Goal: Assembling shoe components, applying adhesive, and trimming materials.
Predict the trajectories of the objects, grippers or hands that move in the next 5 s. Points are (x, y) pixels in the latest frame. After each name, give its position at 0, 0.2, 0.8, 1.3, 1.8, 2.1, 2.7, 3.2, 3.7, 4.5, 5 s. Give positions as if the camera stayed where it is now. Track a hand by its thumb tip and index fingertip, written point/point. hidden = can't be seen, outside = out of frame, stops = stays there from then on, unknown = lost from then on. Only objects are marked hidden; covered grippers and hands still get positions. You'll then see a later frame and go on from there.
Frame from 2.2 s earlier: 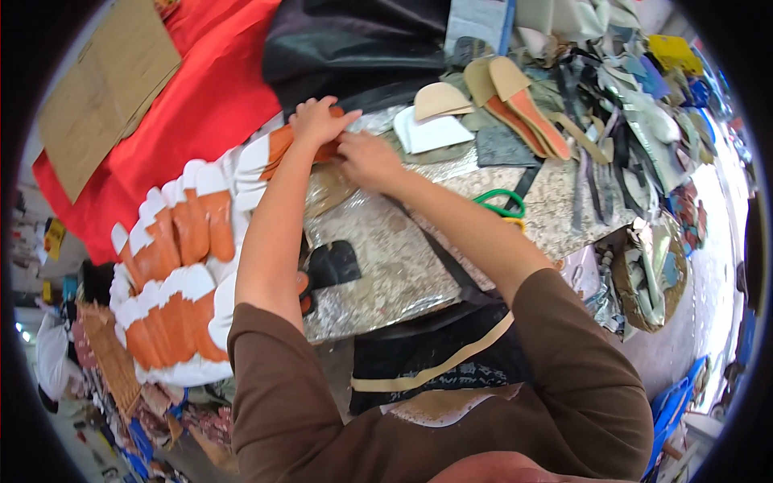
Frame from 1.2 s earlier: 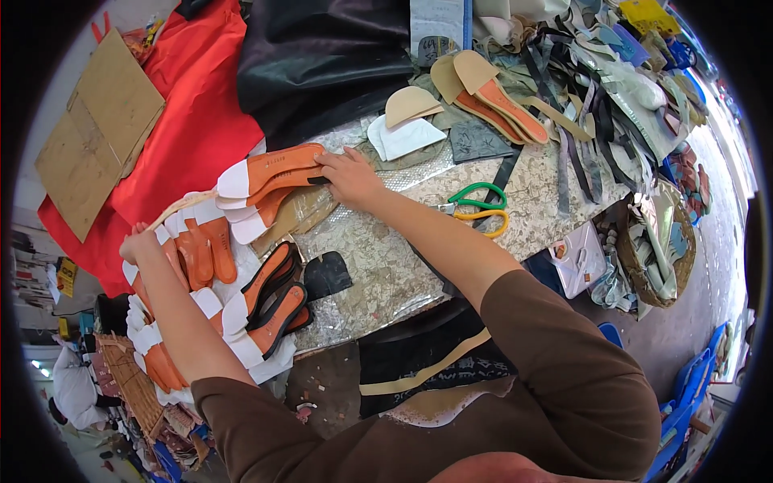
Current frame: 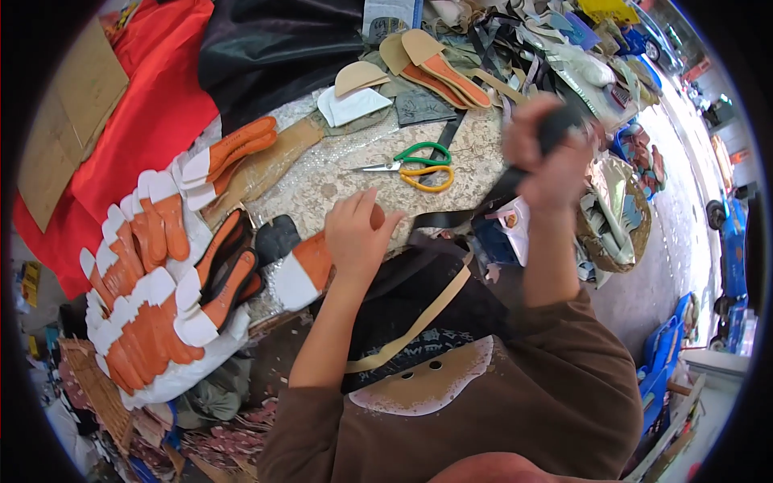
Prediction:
orange insole with white toe: (318, 258) (330, 253) (314, 243) (322, 238) (322, 239) (318, 242) (326, 238) (345, 232) (363, 223) (328, 299) (326, 284)
long black edging strip: (486, 205) (587, 228) (378, 228) (393, 215) (394, 215) (400, 227) (408, 217) (424, 237) (418, 219) (355, 237) (281, 199)
left hand: (392, 217)/(371, 191) (380, 228)/(359, 199) (310, 239)/(298, 235) (302, 238)/(290, 218) (302, 238)/(290, 221) (304, 235)/(297, 229) (311, 229)/(312, 221) (331, 231)/(336, 225) (365, 225)/(348, 225) (336, 289)/(331, 283) (300, 260)/(308, 252)
right hand: (604, 124)/(521, 116) (711, 202)/(664, 183) (306, 218)/(312, 228) (312, 220)/(306, 217) (311, 222)/(302, 219) (305, 224)/(303, 216) (330, 220)/(333, 211) (355, 222)/(350, 213) (379, 212)/(381, 198) (408, 230)/(412, 230) (330, 262)/(335, 254)

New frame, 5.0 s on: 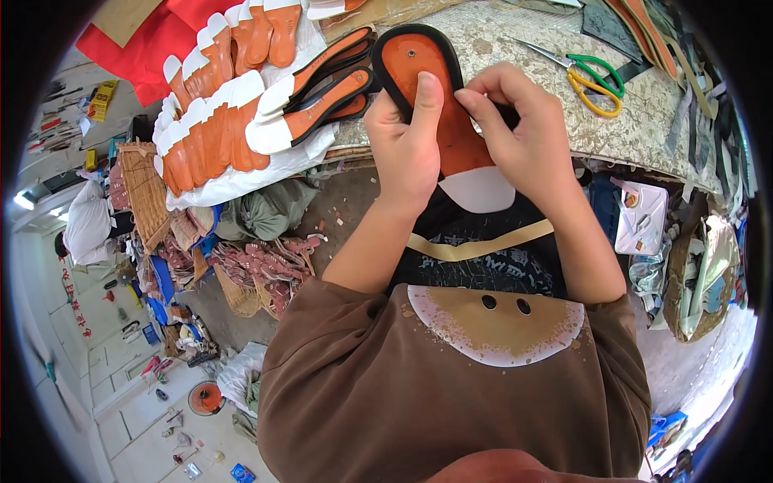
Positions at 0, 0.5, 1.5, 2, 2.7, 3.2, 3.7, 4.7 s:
orange insole with white toe: (447, 124) (452, 138) (322, 110) (403, 112) (424, 108) (434, 100) (384, 102) (348, 107)
long black edging strip: (423, 30) (432, 56) (228, 39) (340, 1) (367, 1) (446, 29) (381, 22) (303, 2)
left hand: (431, 79)/(443, 78) (467, 94)/(466, 98) (326, 87)/(316, 74) (446, 118)/(441, 96) (473, 144)/(477, 100) (448, 120)/(489, 127) (394, 109)/(436, 108) (356, 107)/(391, 99)
right hand: (463, 103)/(473, 98) (481, 156)/(497, 151) (607, 169)/(601, 180) (510, 127)/(520, 161) (493, 138)/(505, 133) (533, 137)/(537, 166) (608, 99)/(596, 67) (596, 87)/(594, 69)

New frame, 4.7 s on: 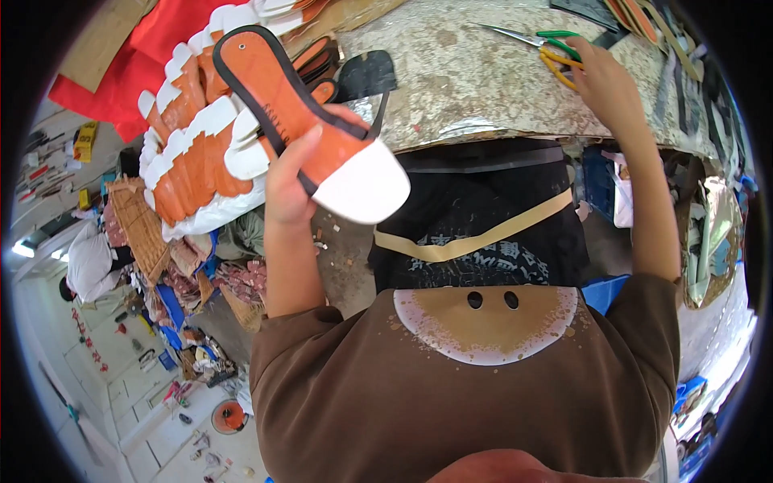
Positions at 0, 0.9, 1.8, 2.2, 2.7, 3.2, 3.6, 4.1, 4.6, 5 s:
orange insole with white toe: (309, 127) (423, 205) (287, 148) (338, 128) (362, 141) (267, 91) (276, 92) stops
long black edging strip: (248, 29) (484, 257) (168, 95) (246, 33) (291, 58) (295, 69) (322, 48) stops
green and yellow scissors: (550, 50) (413, 145) (515, 142) (549, 57) stops
left hand: (315, 127)/(353, 111) (371, 170)/(366, 133) (335, 146)/(319, 115) (358, 117)/(343, 101) (389, 150)/(374, 124) (286, 39)/(271, 44) (305, 32)/(295, 21) outside outside outside
right hand: (572, 63)/(567, 43) (418, 199)/(426, 136) (509, 174)/(500, 127) (458, 142)/(436, 120) (425, 168)/(452, 169) (488, 112)/(503, 126) (550, 108)/(559, 118) (398, 28)/outside (374, 18)/outside (383, 16)/outside

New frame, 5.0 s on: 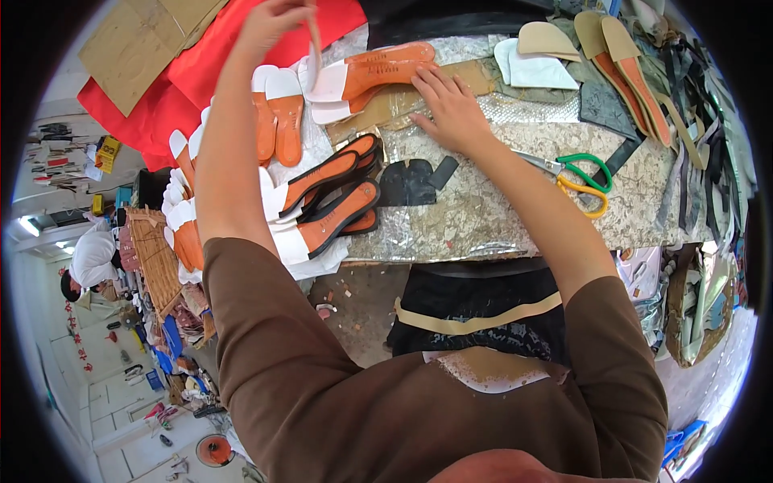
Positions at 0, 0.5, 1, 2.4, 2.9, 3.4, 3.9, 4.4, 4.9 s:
orange insole with white toe: (314, 48) (214, 45) (234, 114) (458, 188) (461, 190) (447, 192) stops
tan edging strip: (685, 136) (685, 136) (685, 136) (685, 136) (685, 136) (676, 123) (675, 277) (548, 222) (492, 190)
left hand: (311, 9)/(311, 0) (158, 64)/(169, 64) (241, 66)/(222, 55) (481, 249)/(491, 215) (485, 258)/(498, 229) (536, 304)/(551, 277) (644, 209)/(665, 245) (471, 138)/(475, 124) (365, 103)/(374, 106)
right hand: (419, 113)/(421, 75) (418, 107)/(416, 71) (444, 166)/(448, 152) (686, 149)/(694, 151) (712, 252)/(715, 242) (693, 143)/(701, 136) (679, 274)/(673, 271) (597, 286)/(594, 288) (580, 266)/(581, 282)

